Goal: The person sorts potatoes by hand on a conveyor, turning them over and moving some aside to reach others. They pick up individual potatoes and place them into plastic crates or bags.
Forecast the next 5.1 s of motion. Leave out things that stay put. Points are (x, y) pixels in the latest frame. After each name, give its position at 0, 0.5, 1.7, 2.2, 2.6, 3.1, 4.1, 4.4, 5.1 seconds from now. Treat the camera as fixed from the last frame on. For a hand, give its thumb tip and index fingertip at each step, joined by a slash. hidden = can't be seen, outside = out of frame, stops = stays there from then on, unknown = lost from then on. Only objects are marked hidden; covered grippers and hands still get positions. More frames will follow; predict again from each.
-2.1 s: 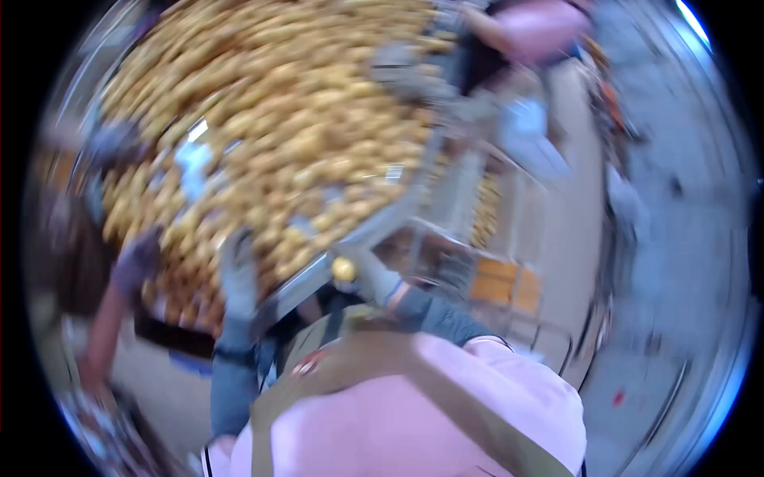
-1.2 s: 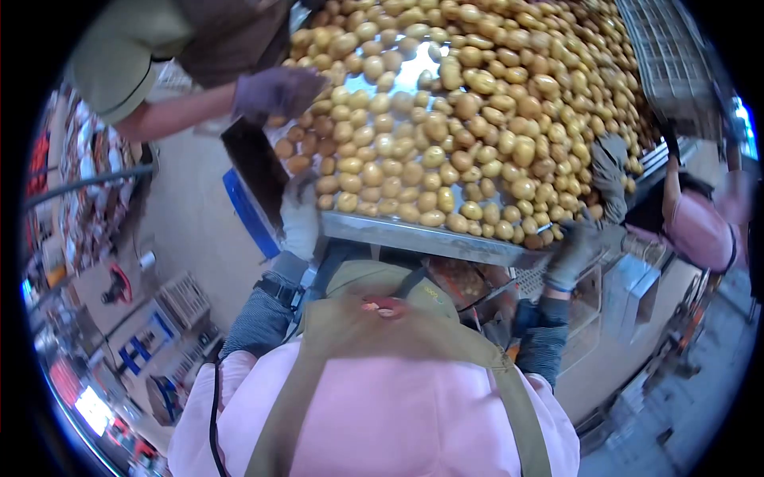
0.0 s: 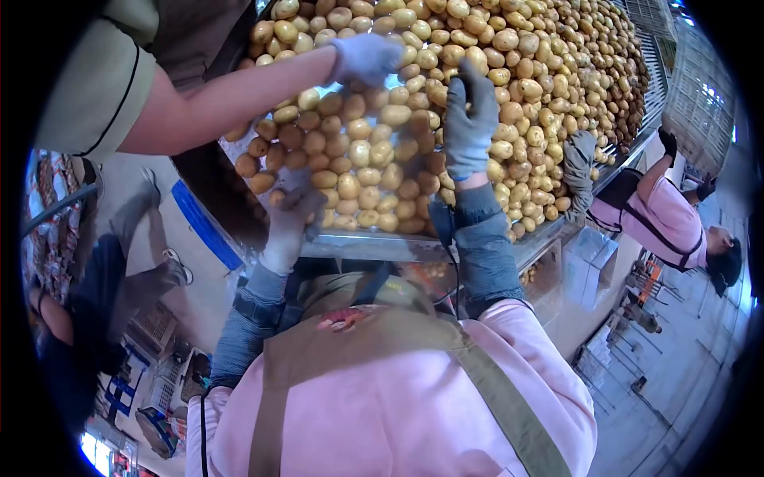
handful of small potatoes: (278, 198) hidden (336, 207) (332, 215) (434, 234) (492, 299) hidden hidden hidden
handful of small potatoes: hidden hidden hidden hidden hidden hidden (433, 208) (481, 295) (515, 308)
left hand: (310, 194)/(322, 195) (332, 188)/(340, 189) (350, 213)/(352, 187) (349, 195)/(347, 179) (415, 200)/(415, 159) (462, 228)/(477, 216) (448, 183)/(449, 186) (479, 260)/(479, 251) (446, 271)/(447, 268)
right hand: (454, 81)/(467, 62) (439, 91)/(436, 83) (393, 169)/(396, 149) (438, 141)/(436, 132) (438, 225)/(433, 211) (507, 275)/(495, 282) (527, 165)/(528, 152) (496, 280)/(480, 278) (523, 302)/(517, 295)

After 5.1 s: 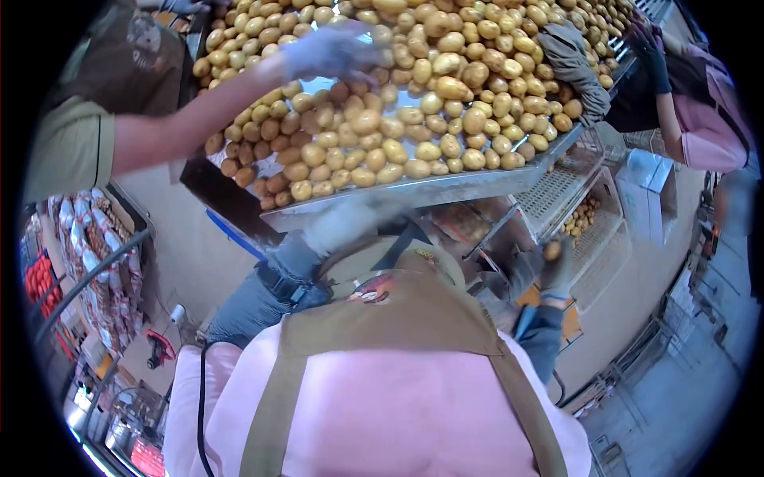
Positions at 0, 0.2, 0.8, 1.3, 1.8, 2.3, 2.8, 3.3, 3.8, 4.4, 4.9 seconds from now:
handful of small potatoes: hidden hidden hidden hidden hidden (322, 153) (313, 162) (326, 154) (348, 148) (340, 141) hidden
left hand: (401, 205)/(412, 204) (370, 145)/(365, 118) (279, 199)/(290, 196) (317, 154)/(315, 147) (336, 114)/(356, 111) (322, 132)/(341, 127) (321, 147)/(327, 144) (331, 129)/(341, 145) (351, 122)/(363, 137) (332, 116)/(350, 105) (292, 132)/(337, 109)
right hand: (561, 240)/(553, 234) (560, 195)/(573, 184) (381, 82)/(377, 59) (369, 70)/(371, 69) (377, 97)/(376, 91) (360, 53)/(368, 49) (417, 62)/(423, 58) (420, 46)/(414, 35) (405, 43)/(400, 36) (355, 98)/(351, 79) (557, 205)/(563, 191)

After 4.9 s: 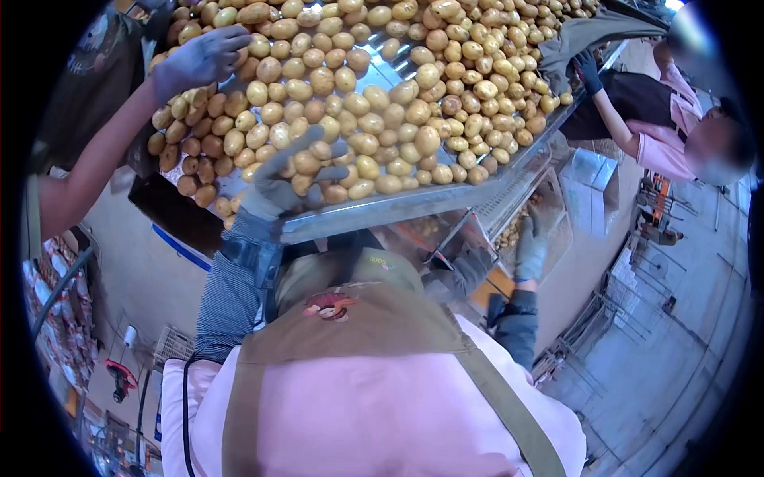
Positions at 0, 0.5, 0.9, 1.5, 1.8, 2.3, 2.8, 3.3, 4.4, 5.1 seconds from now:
handful of small potatoes: (303, 174) (292, 186) (307, 216) (326, 219) (358, 225) (364, 220) (333, 215) (398, 190) hidden hidden
left hand: (280, 156)/(326, 129) (293, 167)/(306, 154) (311, 201)/(316, 185) (330, 191)/(346, 188) (372, 199)/(383, 197) (382, 213)/(388, 198) (340, 185)/(355, 183) (395, 202)/(398, 175) (245, 222)/(247, 207) (181, 189)/(171, 195)
right hand: (521, 218)/(526, 204) (402, 97)/(411, 70) (383, 152)/(383, 142) (475, 144)/(474, 130) (434, 114)/(436, 109) (543, 207)/(540, 196) (424, 107)/(425, 101) (401, 204)/(402, 181) (336, 152)/(331, 130) (247, 222)/(228, 195)

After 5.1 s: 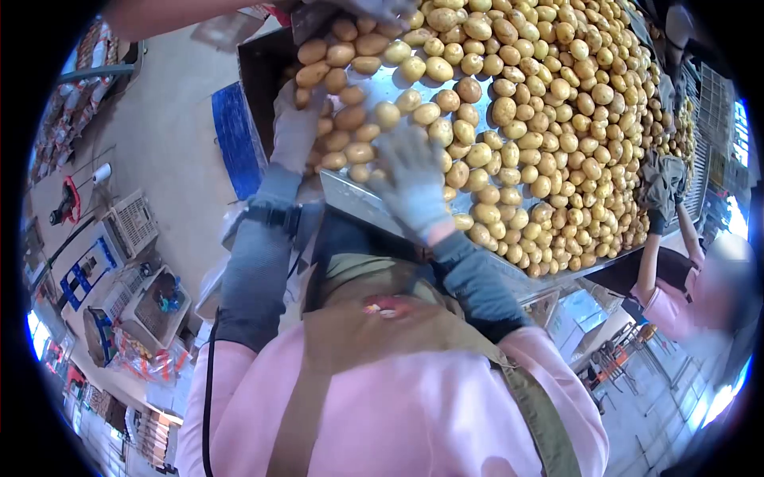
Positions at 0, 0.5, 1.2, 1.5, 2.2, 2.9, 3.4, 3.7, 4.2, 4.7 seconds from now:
left hand: (325, 92)/(298, 84) (314, 108)/(299, 99) (348, 85)/(352, 67) (357, 97)/(350, 68) (329, 122)/(317, 105) (418, 100)/(417, 84) (449, 159)/(461, 149) (319, 118)/(318, 105) (328, 66)/(308, 61) (322, 70)/(310, 70)
right hand: (367, 179)/(372, 141) (380, 158)/(382, 131) (392, 154)/(398, 129) (418, 126)/(424, 118) (405, 96)/(407, 74) (485, 145)/(479, 136) (515, 307)/(519, 294) (497, 261)/(514, 241) (365, 103)/(377, 63) (412, 88)/(425, 67)

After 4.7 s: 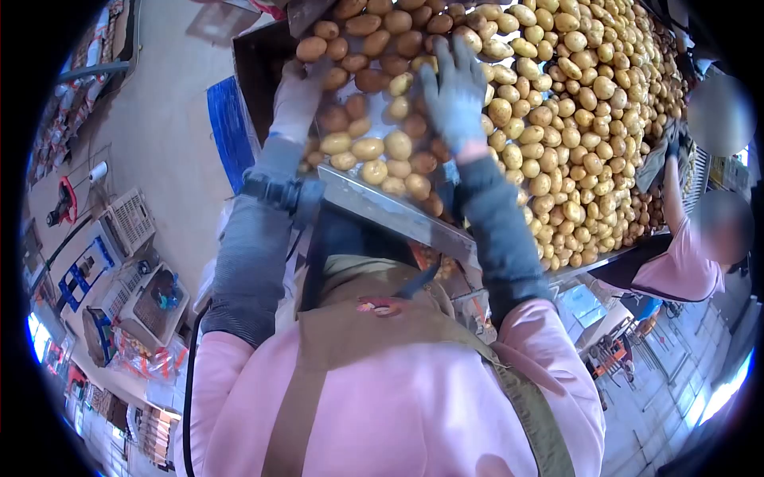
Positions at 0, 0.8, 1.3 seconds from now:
left hand: (318, 63)/(306, 63) (353, 108)/(344, 87) (351, 128)/(344, 109)
right hand: (412, 81)/(425, 59) (394, 149)/(405, 110) (442, 156)/(450, 132)

